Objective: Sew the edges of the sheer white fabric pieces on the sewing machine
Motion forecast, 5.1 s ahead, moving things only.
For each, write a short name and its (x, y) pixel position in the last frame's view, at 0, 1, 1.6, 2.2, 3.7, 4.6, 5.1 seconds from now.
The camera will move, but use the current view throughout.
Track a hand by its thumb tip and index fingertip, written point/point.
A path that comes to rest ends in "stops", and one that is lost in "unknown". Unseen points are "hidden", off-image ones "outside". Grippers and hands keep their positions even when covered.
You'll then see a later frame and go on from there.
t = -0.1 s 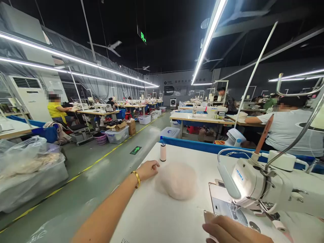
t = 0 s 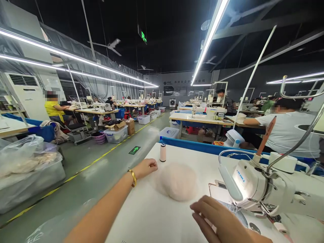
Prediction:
sheer white fabric piece: hidden (216, 231) (216, 231) outside outside outside outside
sheer white fabric piece: (170, 180) (175, 175) (176, 177) (182, 177) hidden hidden hidden
left hand: (161, 168)/(157, 169) (172, 159)/(165, 163) (167, 160)/(167, 157) (180, 170)/(176, 157) (239, 233)/(230, 224) (246, 224)/(236, 230) (248, 226)/(243, 230)

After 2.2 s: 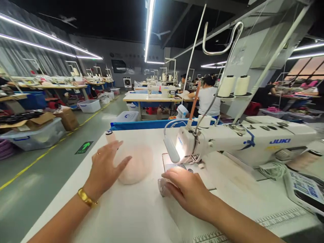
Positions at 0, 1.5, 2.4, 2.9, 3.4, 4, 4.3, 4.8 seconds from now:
sheer white fabric piece: (175, 206) (183, 203) (184, 199) (187, 205) (188, 208) (189, 211) (187, 207) (187, 200)
left hand: (131, 157)/(126, 145) (181, 186)/(176, 184) (185, 177)/(179, 185) (186, 178)/(183, 182) (189, 178)/(185, 182) (182, 177)/(183, 187) (182, 177)/(183, 187) (182, 181)/(182, 185)
right hand: (167, 182)/(160, 178) (191, 189)/(188, 184) (184, 176)/(183, 178) (187, 176)/(187, 183) (188, 177)/(188, 184) (187, 175)/(187, 180) (190, 177)/(184, 181) (191, 175)/(182, 175)

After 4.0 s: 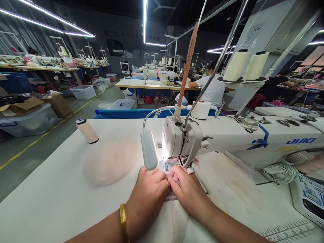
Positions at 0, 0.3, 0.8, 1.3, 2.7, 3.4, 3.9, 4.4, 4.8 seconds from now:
sheer white fabric piece: (172, 215) (171, 210) (172, 202) (170, 196) (170, 190) (169, 182) (167, 173) (170, 183) (169, 182)
left hand: (166, 181)/(167, 191) (165, 180)/(167, 190) (166, 184)/(166, 188) (170, 210)/(167, 195) (166, 195)/(164, 206) (161, 182)/(165, 187) (164, 175)/(165, 186) (161, 190)/(162, 201) (160, 187)/(165, 195)
right hand: (173, 176)/(173, 181) (177, 179)/(169, 183) (178, 176)/(168, 175) (177, 183)/(170, 180) (183, 200)/(183, 208) (178, 190)/(174, 192) (177, 175)/(172, 179) (186, 191)/(180, 198) (181, 185)/(174, 191)

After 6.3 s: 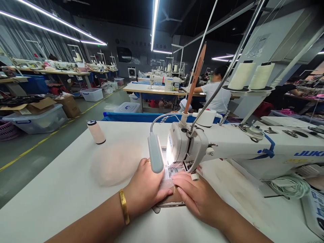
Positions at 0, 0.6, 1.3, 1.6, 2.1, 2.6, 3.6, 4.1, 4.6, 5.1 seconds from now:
sheer white fabric piece: (168, 182) (175, 195) (174, 192) (174, 188) (172, 185) (171, 179) (236, 193) stops
sheer white fabric piece: hidden hidden hidden hidden hidden hidden (153, 206) (154, 220) (155, 214) (162, 208)
left hand: (170, 190)/(162, 180) (169, 191)/(165, 203) (168, 187)/(168, 193) (167, 195)/(167, 206) (166, 191)/(166, 203) (163, 187)/(165, 196) (165, 180)/(164, 189) (150, 188)/(152, 191) unknown
right hand: (184, 188)/(171, 184) (187, 194)/(182, 200) unknown

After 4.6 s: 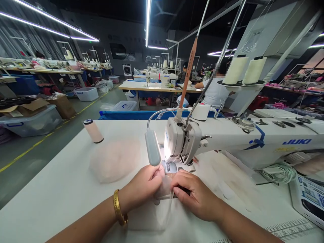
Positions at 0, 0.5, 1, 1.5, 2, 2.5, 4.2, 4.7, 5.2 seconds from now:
sheer white fabric piece: (154, 206) (161, 200) (164, 202) (164, 202) (163, 204) (164, 205) (167, 198) (168, 187) (168, 185)
right hand: (175, 188)/(176, 196) (172, 181)/(170, 180) (173, 179)/(172, 182) (175, 178)/(174, 186) (175, 180)/(175, 187) (176, 181)/(176, 188) (179, 178)/(171, 183) (180, 175)/(171, 174) (180, 180)/(169, 178)

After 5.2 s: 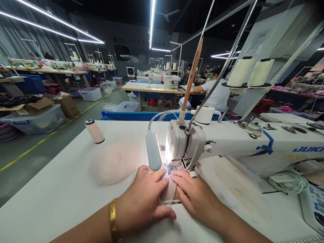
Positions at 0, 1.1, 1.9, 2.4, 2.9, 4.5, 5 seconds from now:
sheer white fabric piece: (169, 189) (172, 185) (169, 181) (170, 180) (169, 176) (174, 184) (174, 182)
left hand: (174, 210)/(166, 194) (163, 186)/(167, 194) (161, 185)/(161, 193) (162, 185)/(164, 193) (164, 175)/(163, 185) (164, 189)/(171, 195) (163, 189)/(169, 195)
right hand: (182, 184)/(170, 182) (180, 189)/(178, 199) (180, 186)/(182, 199) (179, 186)/(176, 195) (179, 182)/(170, 184) (184, 187)/(175, 194) unknown

